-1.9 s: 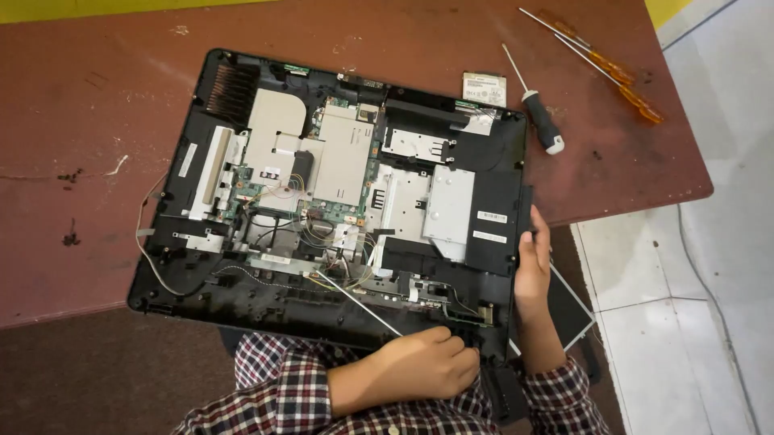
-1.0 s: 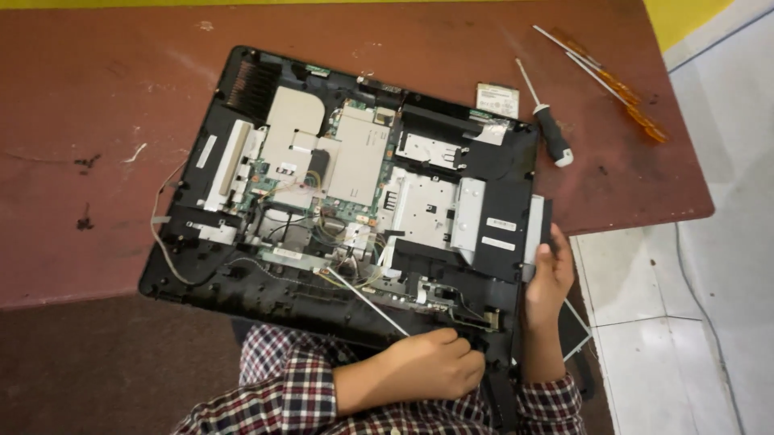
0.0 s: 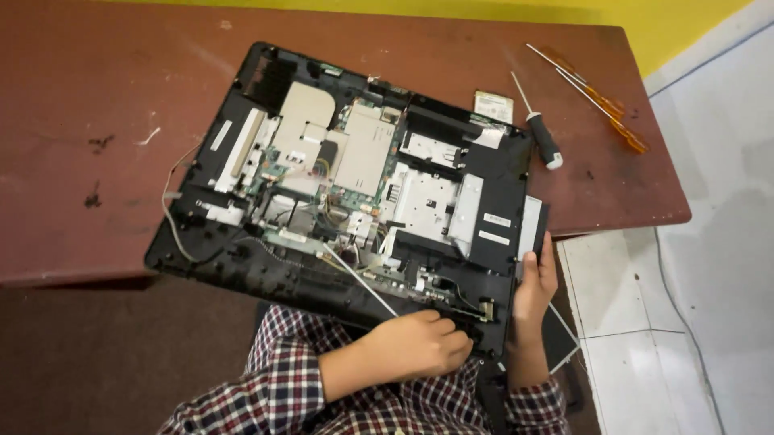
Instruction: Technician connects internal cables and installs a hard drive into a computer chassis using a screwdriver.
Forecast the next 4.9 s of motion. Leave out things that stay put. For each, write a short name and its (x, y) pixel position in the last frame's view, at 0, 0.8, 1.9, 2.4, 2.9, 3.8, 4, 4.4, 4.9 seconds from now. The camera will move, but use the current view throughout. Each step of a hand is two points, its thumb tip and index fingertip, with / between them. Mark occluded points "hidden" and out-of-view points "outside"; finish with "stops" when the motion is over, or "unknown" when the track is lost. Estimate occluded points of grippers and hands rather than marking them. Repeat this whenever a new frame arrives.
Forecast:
silver optical drive: (484, 222) (482, 213) (479, 206) (479, 201) (469, 202) (437, 199) (437, 199) (438, 196) (443, 204)
long orange-handled screwdriver: (393, 314) (393, 315) (396, 315) (396, 314) (397, 316) (330, 269) (332, 257) (334, 245) (334, 251)
left hand: (467, 349)/(453, 351) (462, 351)/(448, 358) (472, 350)/(455, 355) (472, 349)/(464, 345) (466, 341)/(458, 345) (395, 240)/(398, 236) (402, 245)/(394, 232) (404, 228)/(398, 225) (405, 235)/(399, 229)
right hand: (530, 253)/(551, 236) (532, 249)/(546, 232) (529, 246)/(538, 225) (543, 247)/(532, 222) (547, 251)/(525, 237) (501, 240)/(504, 223) (499, 239)/(502, 228) (503, 243)/(502, 227) (508, 250)/(508, 240)

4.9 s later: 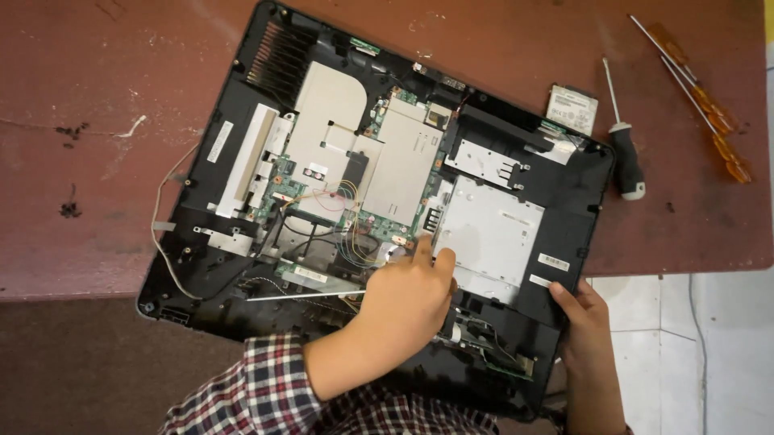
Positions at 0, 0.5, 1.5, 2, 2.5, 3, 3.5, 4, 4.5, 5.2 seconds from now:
open black laptop chassis: (381, 215) (380, 213) (376, 213) (397, 222) (397, 222) (384, 204) (389, 206) (390, 212) (407, 217) (407, 217)
long orange-handled screwdriver: (357, 292) (353, 292) (273, 331) (347, 321) (683, 390) (700, 395) (691, 380) (708, 398) outside outside
left hand: (442, 279)/(436, 272) (438, 281)/(438, 277) (350, 379)/(364, 369) (426, 421)/(388, 418) outside (389, 402)/(457, 367) (398, 396)/(445, 358) (386, 349)/(416, 313) (444, 313)/(448, 295) (379, 324)/(380, 320)
right hand: (554, 285)/(553, 268) (554, 285)/(554, 256) (551, 285)/(547, 255) (568, 316)/(564, 319) (670, 402)/(660, 383) (700, 384)/(699, 376) (687, 375)/(690, 367) (704, 393)/(710, 388) outside outside

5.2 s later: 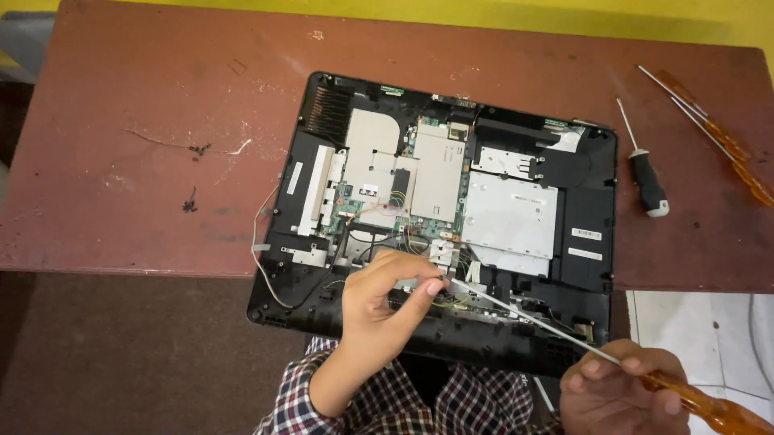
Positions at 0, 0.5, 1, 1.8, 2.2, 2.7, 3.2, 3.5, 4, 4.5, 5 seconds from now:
long orange-handled screwdriver: (629, 367) (625, 352) (617, 349) (643, 317) (634, 278) (619, 260) (631, 247) (602, 184) (587, 180) (579, 180) (574, 168)
left hand: (440, 282)/(441, 279) (433, 272)/(434, 271) (437, 273)/(438, 273) (458, 299)/(458, 298) (460, 288)/(463, 283) (462, 283)/(462, 274) (480, 304)/(473, 278) (507, 337)/(493, 266) (499, 324)/(485, 263) stops
right hand: (671, 389)/(627, 365) (658, 371)/(619, 349) (650, 367)/(613, 346) (604, 317)/(587, 319) (511, 285)/(506, 282) (511, 274)/(502, 271) (537, 250)/(519, 252) (512, 193)/(484, 212) (506, 192)/(489, 209) (499, 196)/(489, 204) (496, 192)/(486, 199)

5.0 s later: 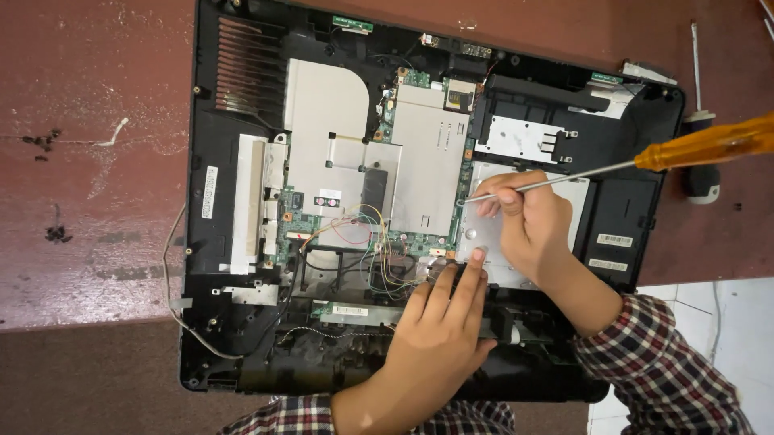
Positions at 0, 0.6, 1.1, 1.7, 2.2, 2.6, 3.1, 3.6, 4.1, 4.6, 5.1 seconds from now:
long orange-handled screwdriver: (631, 164) (622, 171) (643, 170) (580, 141) (619, 145) (629, 153) (637, 160) (629, 166) (639, 192) (692, 163) (646, 153)
left hand: (492, 338)/(482, 277) (493, 339)/(481, 276) (500, 344)/(486, 282) (440, 279)/(443, 265) (440, 275)/(441, 272) (439, 276)/(439, 273) (437, 273)/(439, 270) (438, 275)/(441, 272) (434, 276)/(437, 270) (469, 290)/(471, 267) (489, 296)/(483, 251)
right hand: (509, 191)/(491, 189) (505, 194)/(492, 193) (518, 194)/(495, 191) (508, 219)/(484, 229) (508, 228)/(484, 238) (510, 229)/(485, 239) (509, 234)/(484, 244) (504, 238)/(481, 245) (491, 246)/(477, 251) (546, 191)/(522, 196) (517, 178)/(502, 179)

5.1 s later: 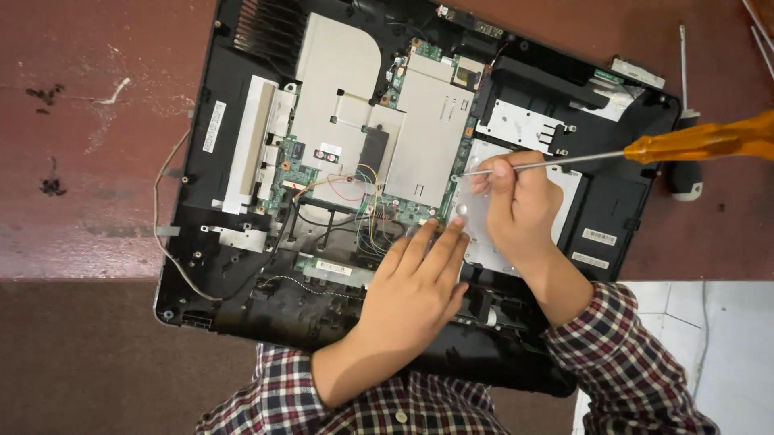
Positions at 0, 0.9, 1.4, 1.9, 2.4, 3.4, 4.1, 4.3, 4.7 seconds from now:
long orange-handled screwdriver: (625, 153) (602, 147) (604, 170) (445, 178) (580, 204) (564, 205) (589, 251) (587, 229) (592, 238)
left hand: (465, 282)/(464, 237) (461, 283)/(461, 239) (462, 297)/(460, 247) (516, 219)/(505, 165) (553, 211)/(601, 178) (553, 213)/(567, 205) (563, 247)/(601, 180) (554, 217)/(578, 214) (555, 266)/(593, 237)
right hand: (504, 165)/(491, 167) (492, 166)/(483, 171) (490, 170)/(472, 185) (453, 184)/(456, 171) (670, 224)/(672, 156) (631, 241)/(651, 171) (578, 250)/(672, 252) (679, 297)/(614, 252) (580, 233)/(696, 287)

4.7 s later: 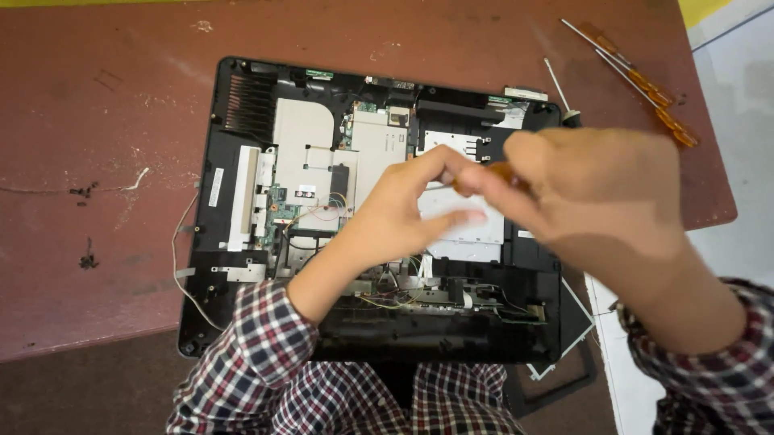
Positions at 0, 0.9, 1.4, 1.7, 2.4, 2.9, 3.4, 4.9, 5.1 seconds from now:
open black laptop chassis: (381, 214) (381, 214) (369, 224) (362, 220) (374, 224) (381, 223) (358, 220) (399, 195) (399, 195)
long orange-handled screwdriver: (478, 179) (484, 207) (504, 231) (425, 183) (476, 151) (478, 171) (635, 82) (683, 80) (643, 71)
hard drive with white label: (525, 93) (525, 93) (525, 93) (525, 93) (525, 93) (525, 93) (525, 93) (501, 150) (475, 95)
left hand: (465, 207)/(479, 179) (463, 210)/(496, 192) (256, 140)/(222, 97) (212, 154)/(207, 117) (208, 149)/(212, 117) (213, 147)/(216, 119) (206, 158)/(203, 121) (512, 117)/(524, 85) (498, 91)/(475, 55)
right hand: (468, 177)/(548, 191) (502, 235)/(503, 206) (492, 247)/(514, 230) (423, 206)/(413, 171) (449, 160)/(503, 168) (454, 183)/(526, 193) (612, 137)/(630, 125) (585, 103)/(604, 122) (551, 106)/(556, 129)

